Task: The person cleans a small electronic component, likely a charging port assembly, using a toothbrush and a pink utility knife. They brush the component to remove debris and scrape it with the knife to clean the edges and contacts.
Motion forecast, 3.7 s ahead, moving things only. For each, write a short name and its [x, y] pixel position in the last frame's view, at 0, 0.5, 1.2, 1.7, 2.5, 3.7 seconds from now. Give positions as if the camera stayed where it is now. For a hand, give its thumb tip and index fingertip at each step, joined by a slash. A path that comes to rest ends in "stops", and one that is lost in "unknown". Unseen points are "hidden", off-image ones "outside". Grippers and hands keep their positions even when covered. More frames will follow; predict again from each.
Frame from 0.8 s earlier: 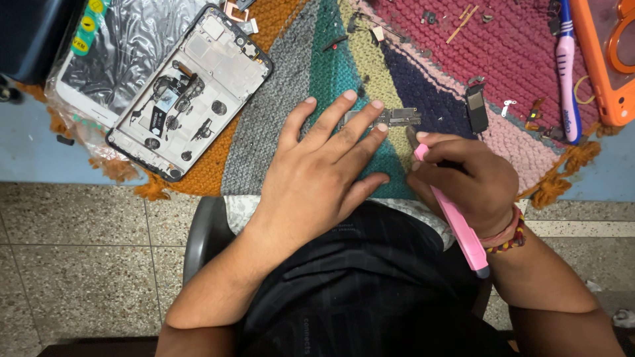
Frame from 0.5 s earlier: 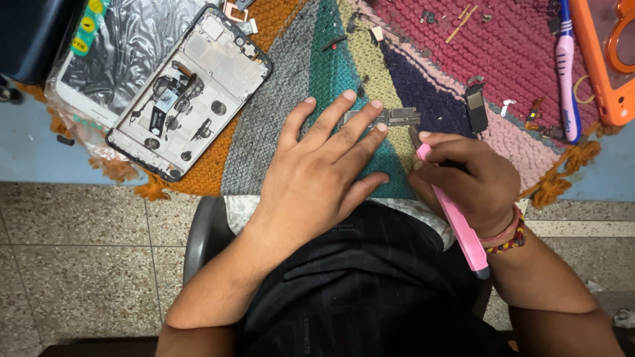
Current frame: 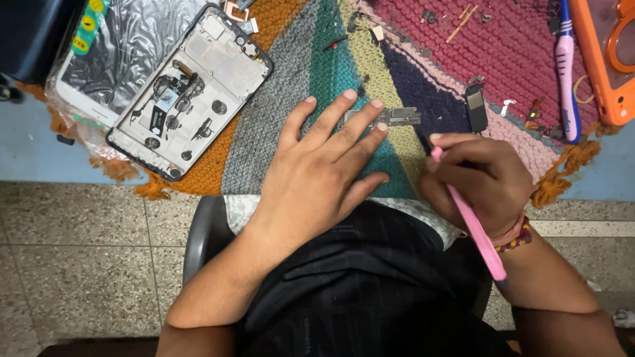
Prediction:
pink utility knife: [463, 208] [430, 177] [421, 158] [484, 149] [540, 177] [438, 202]
right hand: [420, 158]/[432, 162] [404, 135]/[408, 121] [411, 128]/[419, 117] [474, 112]/[487, 114] [515, 141]/[510, 128] [406, 175]/[412, 169]

